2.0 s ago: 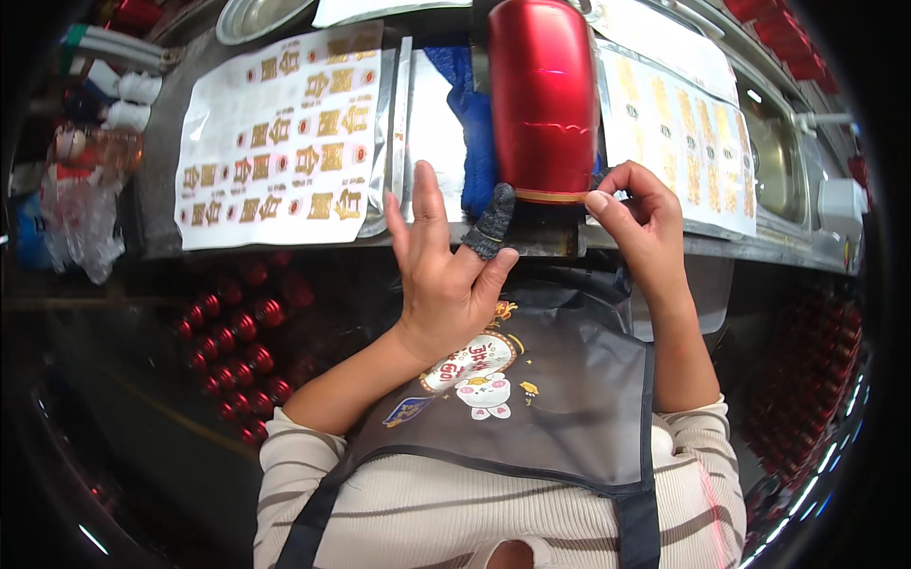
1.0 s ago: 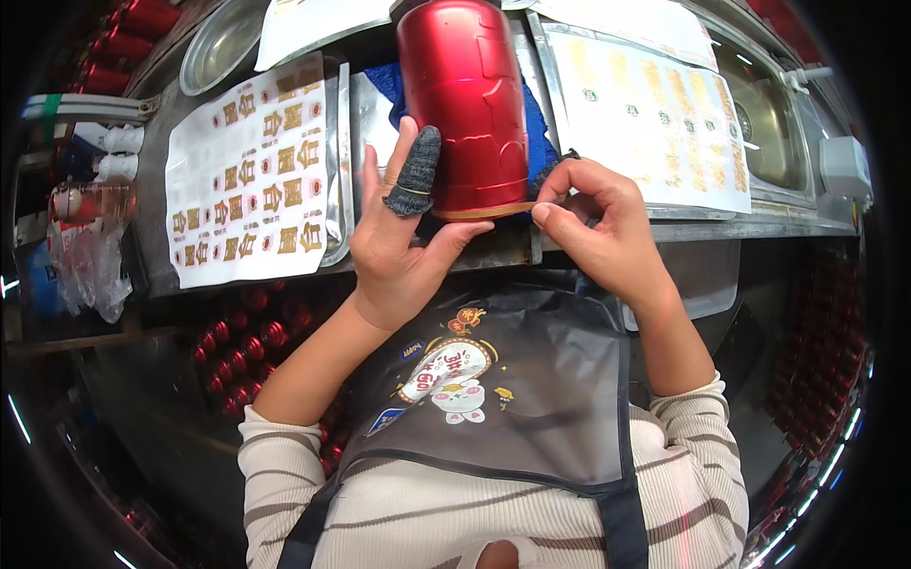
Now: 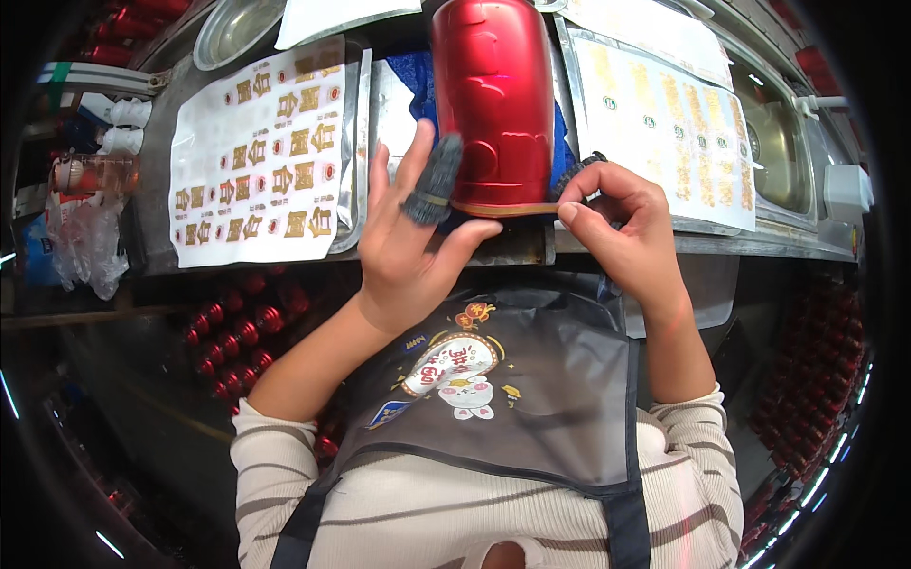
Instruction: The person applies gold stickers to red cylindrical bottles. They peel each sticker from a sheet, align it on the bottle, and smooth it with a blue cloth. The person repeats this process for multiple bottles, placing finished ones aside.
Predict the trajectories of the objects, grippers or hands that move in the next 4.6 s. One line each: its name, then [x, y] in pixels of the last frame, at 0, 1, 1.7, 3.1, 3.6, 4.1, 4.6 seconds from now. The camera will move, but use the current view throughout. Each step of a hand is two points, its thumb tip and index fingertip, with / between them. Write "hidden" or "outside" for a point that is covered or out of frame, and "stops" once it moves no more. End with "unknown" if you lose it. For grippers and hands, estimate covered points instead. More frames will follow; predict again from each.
dark blue squeegee card: hidden [604, 286] hidden [607, 284] [599, 284] [599, 280] [583, 282]
left hand: [487, 228]/[461, 159] [526, 211]/[542, 180] [466, 251]/[454, 221] [518, 218]/[539, 173] [468, 254]/[455, 213] [512, 221]/[542, 189] [471, 261]/[454, 211]
right hand: [564, 208]/[569, 210] [569, 213]/[571, 213] [578, 206]/[583, 214] [565, 212]/[567, 212] [561, 207]/[568, 210] [560, 202]/[567, 206] [499, 218]/[559, 174]

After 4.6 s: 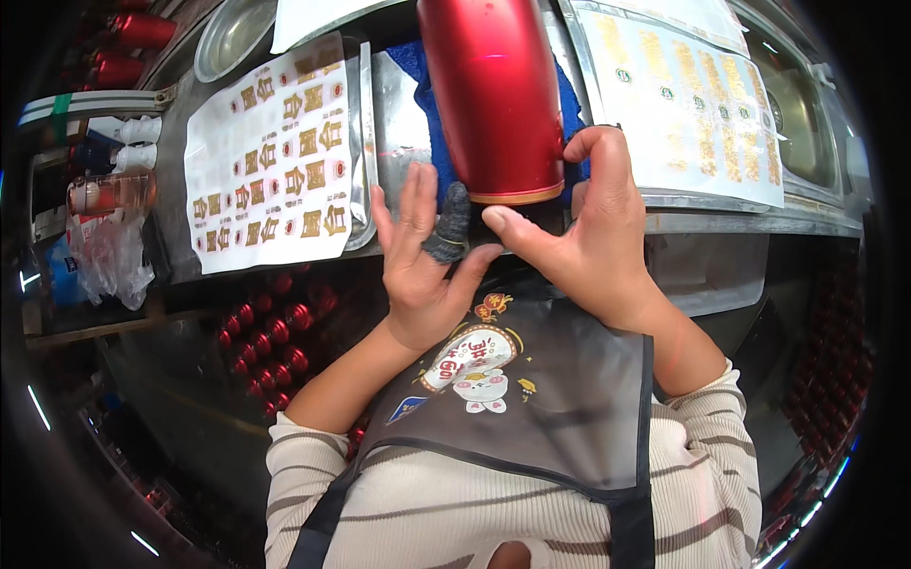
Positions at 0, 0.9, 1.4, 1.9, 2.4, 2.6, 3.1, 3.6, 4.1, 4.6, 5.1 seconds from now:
red bottle: [492, 91] [493, 83] [491, 91] [488, 88] [484, 80] [487, 72] [491, 84] [495, 80] [495, 98] [505, 105] [507, 92]
thin gold strip decal: [518, 196] [498, 196] [512, 197] [534, 194] [494, 193] [501, 194] [518, 195] [517, 190] [516, 215] [521, 229] [524, 216]
dark blue squeegee card: [604, 268] [573, 272] [573, 245] [568, 256] [564, 266] [589, 264] [628, 174] [650, 106] [661, 58] outside [714, 68]
left hand: [489, 250]/[467, 201] [498, 227]/[515, 192] [506, 211]/[473, 143] [484, 239]/[477, 200] [503, 221]/[510, 193] [534, 223]/[536, 188] [513, 193]/[496, 120] [479, 192]/[433, 118] [534, 214]/[432, 98] [536, 223]/[447, 87] [528, 205]/[450, 91]
right hand: [512, 206]/[572, 156] [547, 181]/[572, 157] [510, 217]/[558, 151] [502, 194]/[551, 140] [559, 176]/[558, 146] [591, 189]/[586, 165] [562, 242]/[559, 223] [498, 254]/[496, 240] [635, 4]/outside outside outside

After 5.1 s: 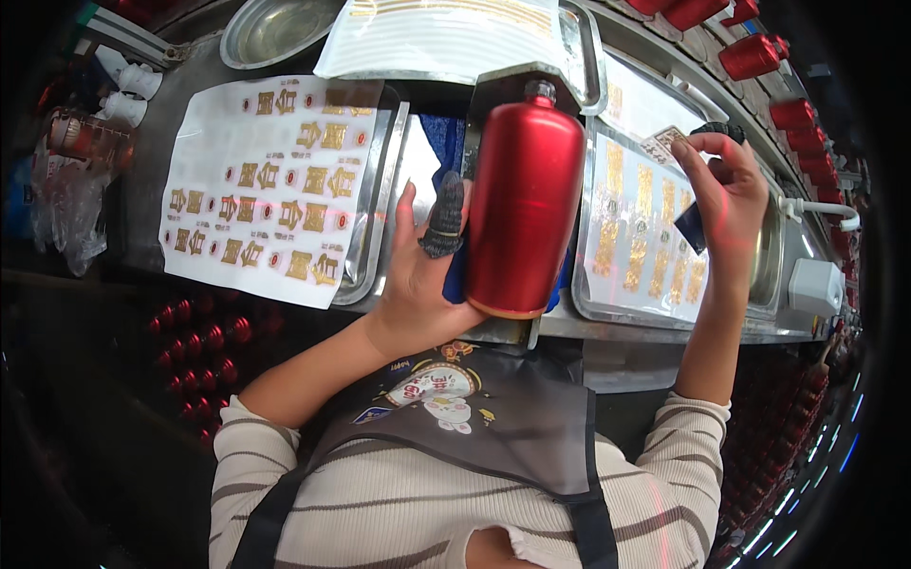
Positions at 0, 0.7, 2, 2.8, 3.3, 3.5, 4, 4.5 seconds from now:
thin gold strip decal: [504, 312] [528, 311] [506, 313] stops
square gold text decal: [663, 147] [534, 209] [535, 202] [536, 200] [535, 201] [537, 201] [546, 203] [548, 199]
dark blue squeegee card: [692, 226] [598, 278] [567, 289] [565, 286] [565, 284] [564, 282] [644, 225] [562, 129]
left hand: [503, 297]/[480, 192] [514, 290]/[471, 180] [522, 229]/[500, 181] [521, 225]/[499, 181] [531, 205]/[510, 177] [531, 205]/[511, 172] [519, 243]/[494, 165] [510, 247]/[493, 183]
right hand: [677, 149]/[686, 144] [550, 198]/[565, 188] [546, 211]/[588, 170] [550, 209]/[590, 171] [551, 198]/[589, 166] [555, 197]/[590, 167] [671, 165]/[649, 163] [580, 148]/[577, 145]

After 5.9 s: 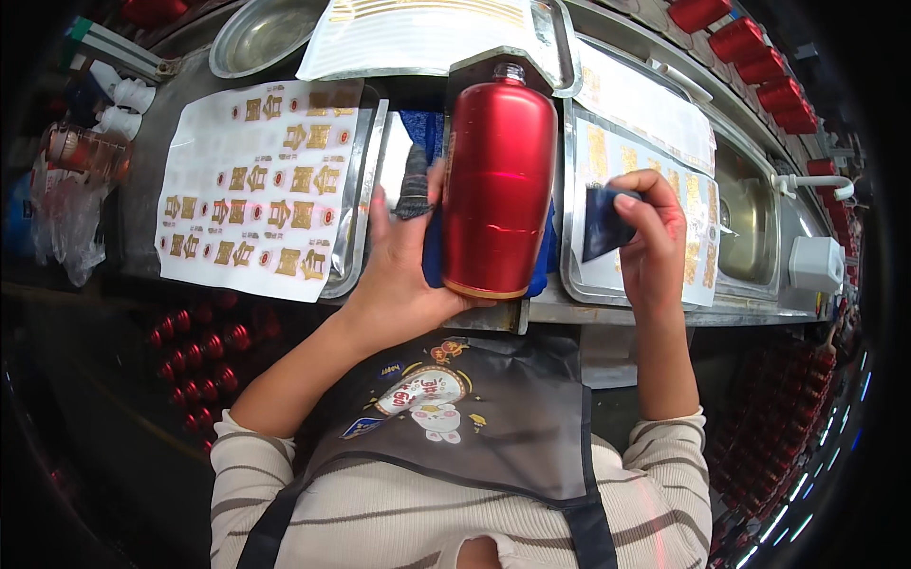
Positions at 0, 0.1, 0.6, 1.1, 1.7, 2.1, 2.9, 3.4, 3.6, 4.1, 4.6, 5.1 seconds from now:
red bottle: [498, 185] [502, 185] [512, 188] [534, 195] [539, 198] [523, 194] [511, 196] [501, 189] stops
thin gold strip decal: [484, 293] [490, 292] [502, 289] [522, 294] [526, 294] [510, 293] [495, 301] [489, 295] [493, 286] [486, 295] stops
large gold two-character decal: [259, 108] [259, 108] [259, 108] [275, 111] [220, 137] [184, 132] [287, 54] [327, 93] [444, 215] [506, 174] stops
dark blue squeegee card: [606, 222] [602, 261] [554, 287] [584, 282] [587, 287] [581, 290] [557, 300] [560, 296] [565, 292] [550, 280] [555, 258] [551, 253]
left hand: [497, 294]/[477, 193] [495, 304]/[486, 190] [500, 314]/[481, 192] [245, 111]/[216, 92] [192, 129]/[181, 131] [175, 123]/[165, 131] [275, 45]/[264, 25] [289, 86]/[283, 60] [420, 157]/[436, 79] [516, 102]/[513, 80] [484, 183]/[429, 108] [503, 221]/[464, 136]
right hand: [622, 194]/[617, 191] [592, 212]/[590, 219] [535, 236]/[569, 203] [580, 218]/[585, 199] [583, 223]/[584, 203] [549, 289]/[581, 214] [519, 293]/[566, 212] [531, 288]/[555, 207] [530, 290]/[555, 201] [521, 206]/[557, 152] [536, 211]/[577, 132] [514, 202]/[522, 115]

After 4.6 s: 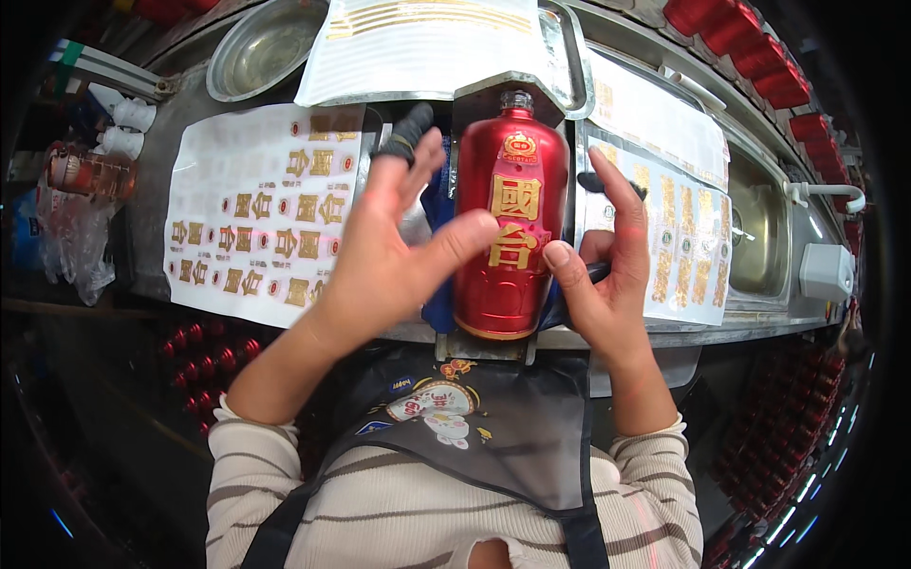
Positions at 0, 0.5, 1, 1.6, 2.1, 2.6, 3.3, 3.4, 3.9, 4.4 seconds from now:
dark blue squeegee card: [562, 296] [557, 296] [556, 299] [565, 264] stops
left hand: [492, 225]/[434, 137] [511, 258]/[472, 165] [511, 261]/[469, 159] [510, 176]/[483, 143] [514, 147]/[485, 137] [500, 139]/[488, 134] [514, 143]/[489, 136] stops
right hand: [544, 249]/[588, 162] [522, 241]/[531, 153] [514, 244]/[527, 153] [545, 180]/[559, 133] [530, 159]/[546, 136] stops

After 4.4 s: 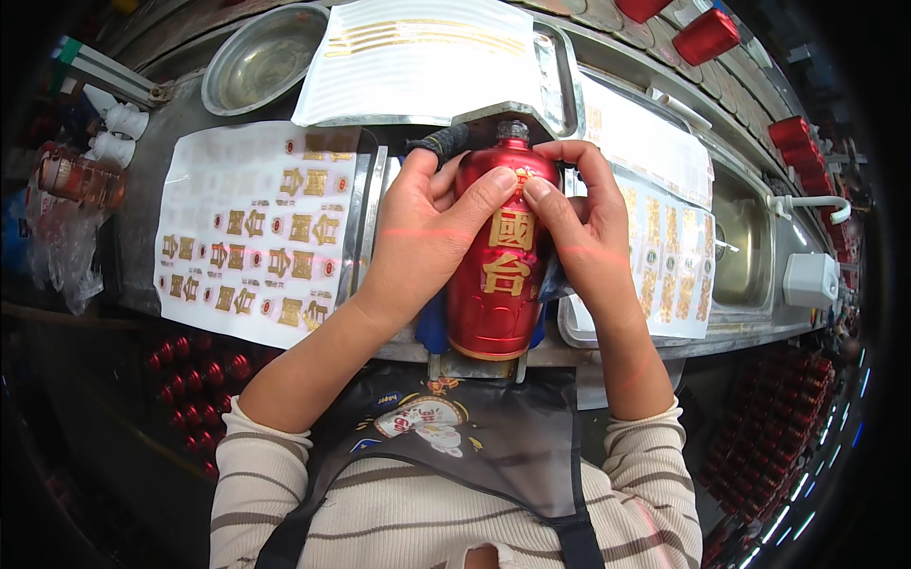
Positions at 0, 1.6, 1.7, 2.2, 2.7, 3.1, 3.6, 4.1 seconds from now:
dark blue squeegee card: [555, 282] [545, 333] [544, 334] [541, 336] [540, 327] [545, 311] [546, 287] [546, 284]
left hand: [507, 169]/[483, 159] [499, 262]/[463, 227] [501, 262]/[464, 227] [502, 269]/[465, 228] [505, 259]/[465, 222] [506, 228]/[471, 193] [518, 193]/[478, 172] [516, 184]/[473, 173]
right hand: [527, 183]/[537, 161] [533, 251]/[564, 183] [535, 250]/[564, 183] [526, 256]/[563, 185] [528, 245]/[561, 185] [536, 223]/[565, 176] [533, 193]/[558, 165] [530, 188]/[556, 168]

